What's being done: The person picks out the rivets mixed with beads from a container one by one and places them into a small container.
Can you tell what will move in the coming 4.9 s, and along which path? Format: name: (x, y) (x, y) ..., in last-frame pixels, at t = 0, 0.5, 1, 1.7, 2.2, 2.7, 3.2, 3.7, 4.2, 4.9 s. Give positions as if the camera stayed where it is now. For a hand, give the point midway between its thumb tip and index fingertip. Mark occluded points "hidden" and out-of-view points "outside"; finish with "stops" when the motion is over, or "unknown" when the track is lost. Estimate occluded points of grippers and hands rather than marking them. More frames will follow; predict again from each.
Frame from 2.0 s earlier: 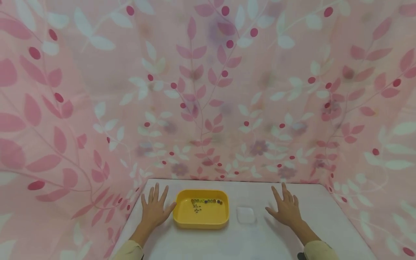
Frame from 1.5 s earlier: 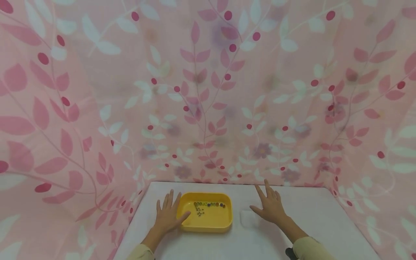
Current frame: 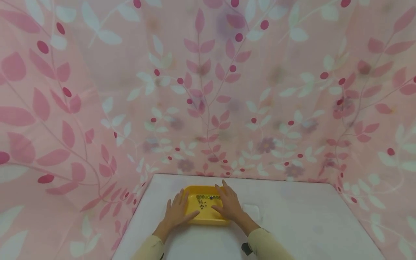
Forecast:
right hand: (212, 197) (205, 201) (205, 205) (203, 208) (203, 209) (203, 210) (203, 210) (204, 208) (203, 205) (205, 204)

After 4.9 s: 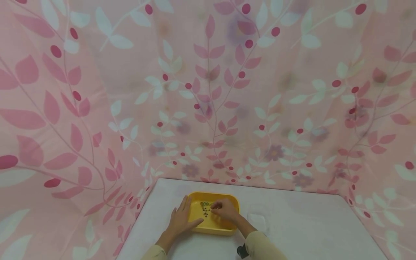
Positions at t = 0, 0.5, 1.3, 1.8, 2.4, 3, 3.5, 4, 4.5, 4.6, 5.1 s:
small metal rivet: (211, 209) (214, 206) (226, 203) (236, 201) (248, 202) (257, 207) (261, 209) (260, 213) stops
right hand: (210, 211) (212, 208) (224, 205) (234, 204) (247, 204) (256, 209) (260, 211) (260, 214) stops

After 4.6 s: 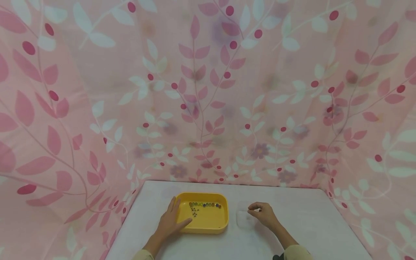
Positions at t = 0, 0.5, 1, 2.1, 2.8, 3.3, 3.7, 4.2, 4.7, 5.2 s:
right hand: (248, 211) (247, 212) (247, 214) (249, 209) (238, 194) (233, 194) (229, 194) (222, 198) (217, 200) (214, 201)

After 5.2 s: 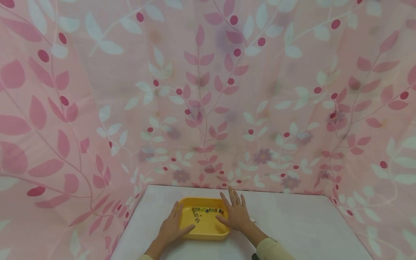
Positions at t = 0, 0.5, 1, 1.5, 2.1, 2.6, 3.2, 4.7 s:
right hand: (217, 206) (210, 210) (207, 211) (203, 211) (200, 210) (200, 211) (203, 214) (199, 216)

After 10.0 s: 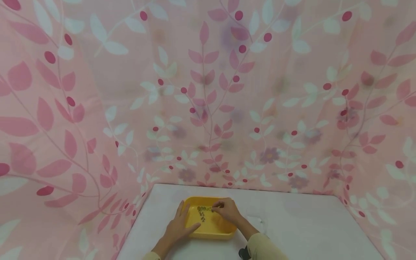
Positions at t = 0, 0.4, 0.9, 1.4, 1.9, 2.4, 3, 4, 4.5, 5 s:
small metal rivet: (212, 208) (219, 203) (237, 199) (249, 202) (257, 206) (258, 208) (257, 210) (256, 212) stops
right hand: (210, 210) (218, 206) (236, 202) (248, 204) (256, 207) (257, 209) (257, 211) (255, 213) stops

